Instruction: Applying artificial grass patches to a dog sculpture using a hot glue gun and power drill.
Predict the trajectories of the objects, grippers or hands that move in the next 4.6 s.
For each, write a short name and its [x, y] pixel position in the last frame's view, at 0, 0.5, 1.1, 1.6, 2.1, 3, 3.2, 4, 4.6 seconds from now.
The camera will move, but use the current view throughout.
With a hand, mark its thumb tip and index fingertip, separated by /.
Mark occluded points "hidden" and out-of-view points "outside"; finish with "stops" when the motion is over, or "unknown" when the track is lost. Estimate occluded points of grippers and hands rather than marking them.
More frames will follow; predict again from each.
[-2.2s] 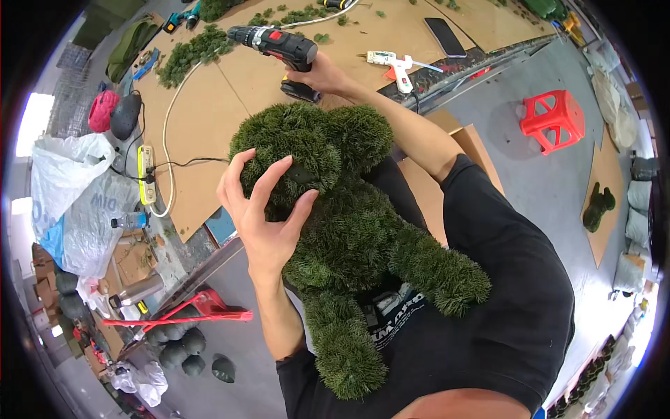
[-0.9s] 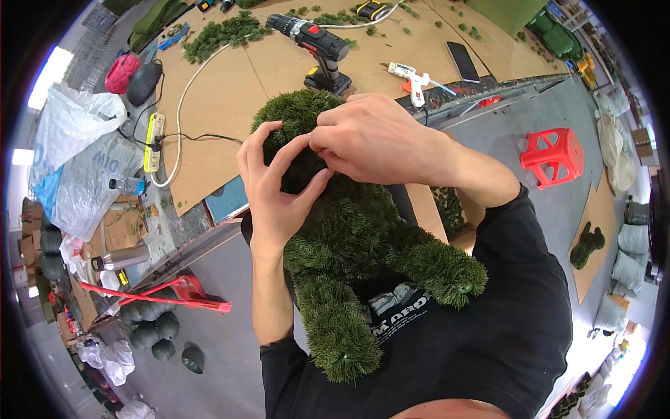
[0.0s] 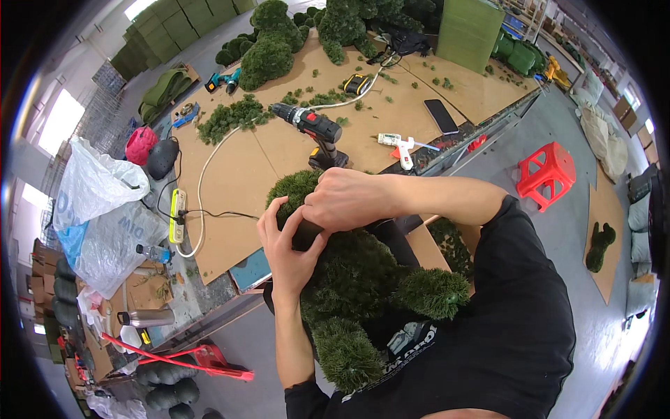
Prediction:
grass-covered dog sculpture: [343, 262] [347, 266] [353, 270] [351, 266] [340, 223] [354, 270] [354, 270] [357, 278] [347, 291]
white hot glue gun: [399, 145] [399, 145] [399, 145] [399, 145] [399, 145] [399, 145] [399, 145] [401, 140] [457, 113]
left hand: [323, 234]/[305, 209] [328, 235]/[312, 208] [340, 236]/[324, 209] [331, 236]/[315, 210] [333, 239]/[316, 212] [334, 247]/[317, 220] [337, 246]/[320, 220] [350, 242]/[335, 217] [350, 244]/[333, 221]
right hand: [326, 221]/[327, 210] [392, 176]/[388, 169] [351, 220]/[348, 211] [339, 224]/[335, 214] [314, 337]/[294, 321] outside/[263, 416] [278, 413]/[274, 402] [397, 155]/[406, 151] [452, 152]/[433, 119]

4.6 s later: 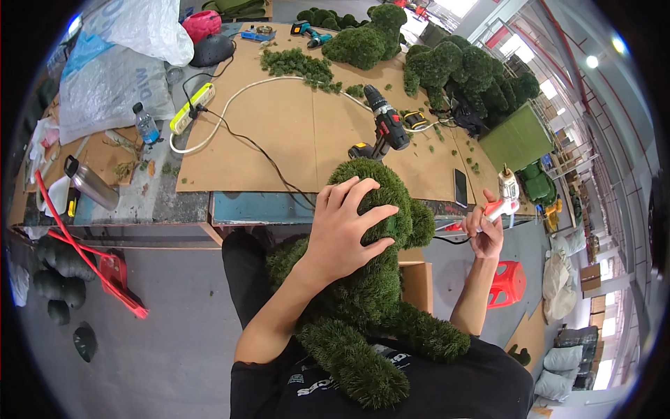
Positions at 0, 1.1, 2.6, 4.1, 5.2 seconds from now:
white hot glue gun: [508, 195] [441, 250] [410, 243] [484, 223] [428, 268]
right hand: [486, 218]/[483, 188] [436, 264]/[439, 253] [397, 238]/[413, 220] [475, 229]/[477, 237] [412, 283]/[423, 276]

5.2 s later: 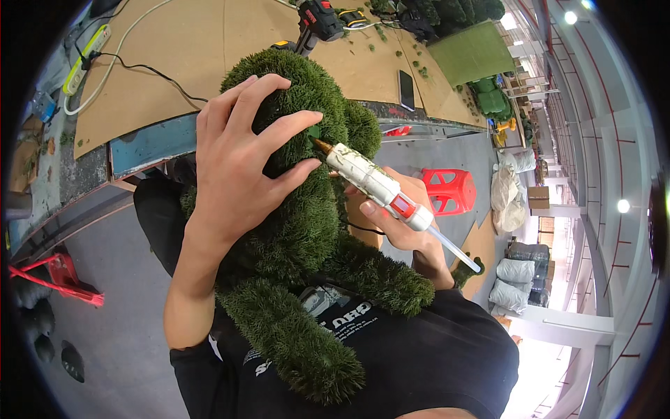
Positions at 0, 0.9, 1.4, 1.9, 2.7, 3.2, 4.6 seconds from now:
grass-covered dog sculpture: [296, 218] [297, 217] [297, 218] [294, 217] [299, 213] [308, 207] [306, 175]
white hot glue gun: [377, 186] [372, 186] [372, 186] [372, 184] [379, 167] [451, 95] [362, 79]
left hand: [297, 160]/[312, 117] [298, 160]/[314, 116] [299, 160]/[314, 116] [297, 160]/[313, 117] [294, 159]/[312, 115] [294, 160]/[306, 116] [281, 141]/[288, 92]
right hand: [356, 206]/[370, 195] [356, 205]/[371, 192] [356, 206]/[368, 187] [355, 206]/[363, 179] [372, 197]/[395, 187] [436, 114]/[428, 120] [320, 42]/[317, 39]

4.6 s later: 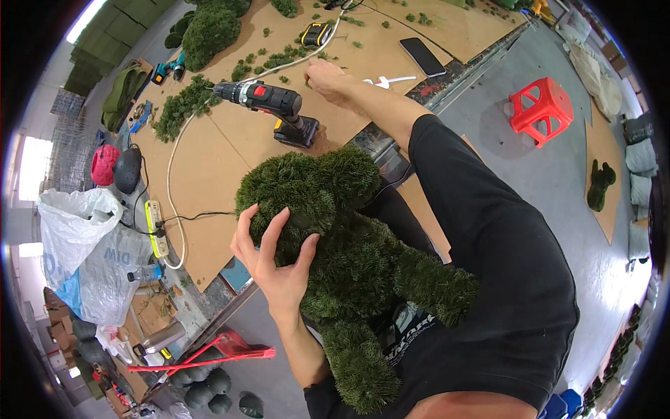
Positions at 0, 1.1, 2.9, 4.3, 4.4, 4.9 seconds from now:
grass-covered dog sculpture: [343, 257] [349, 283] [345, 298] [355, 288] [359, 289] [362, 283]
small artificial grass tuft: [308, 82] [343, 199] [321, 222] hidden hidden hidden
left hand: [313, 238]/[285, 212] [318, 243]/[293, 222] [327, 246]/[302, 229] [320, 245]/[306, 233] [318, 246]/[307, 233] [316, 243]/[308, 228]
right hand: [312, 79]/[308, 77] [353, 199]/[338, 186] [324, 224]/[329, 216] [327, 234]/[326, 211] [329, 236]/[327, 212] [332, 232]/[330, 204]

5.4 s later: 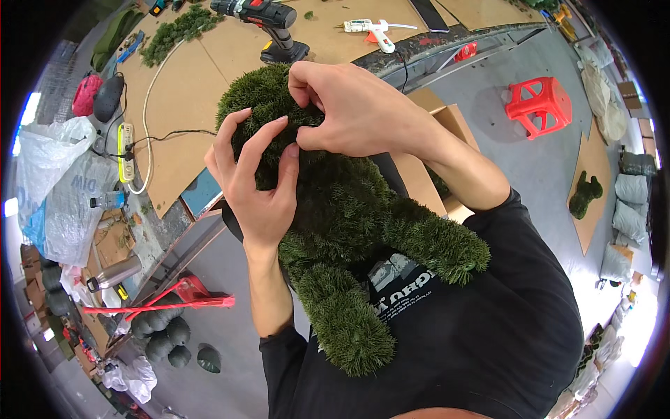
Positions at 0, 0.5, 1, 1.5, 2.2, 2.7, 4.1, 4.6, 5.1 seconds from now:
grass-covered dog sculpture: [333, 199] [331, 210] [320, 211] [320, 197] [305, 191] [313, 195] [292, 199] [296, 198] [302, 196]
left hand: [290, 150]/[283, 123] [272, 176]/[253, 146] [287, 173]/[241, 132] [280, 156]/[241, 113] [197, 112]/[195, 94] [196, 138]/[192, 117] outside outside outside
right hand: [309, 129]/[314, 101] [338, 55]/[325, 57] [335, 90]/[323, 70] [295, 136]/[300, 78] [291, 129]/[296, 80] [379, 46]/[345, 43] [322, 59]/[284, 75] [333, 55]/[298, 64] [344, 57]/[310, 63]

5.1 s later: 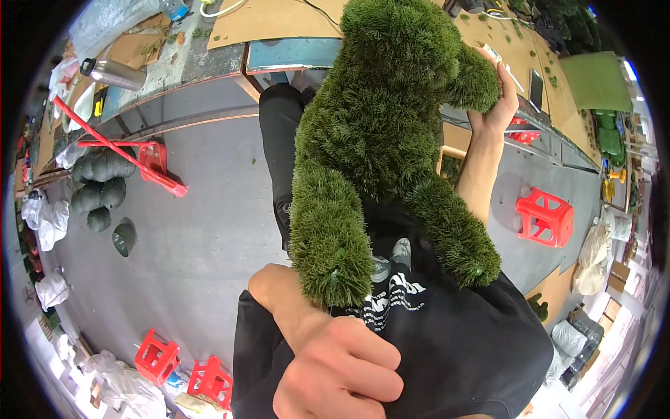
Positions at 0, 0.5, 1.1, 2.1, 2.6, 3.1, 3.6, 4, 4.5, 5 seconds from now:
grass-covered dog sculpture: [375, 120] [365, 107] [369, 88] [390, 80] [395, 91] [408, 115] [403, 112] [398, 96] [398, 100] [406, 96]
left hand: outside/[340, 413] [361, 270]/[362, 265] [366, 167]/[373, 154] [285, 97]/[296, 64] [326, 205]/[331, 191] [404, 168]/[395, 125] [404, 159]/[387, 114] [403, 154]/[397, 108] [424, 166]/[409, 116] [424, 166]/[420, 116]
right hand: [502, 63]/[475, 43] [485, 34]/[461, 27] [464, 14]/[448, 10] [529, 65]/[506, 51] [406, 102]/[438, 84] [408, 97]/[446, 83] [401, 92]/[438, 76] [399, 88]/[439, 70] [402, 95]/[446, 77] [405, 90]/[442, 76]

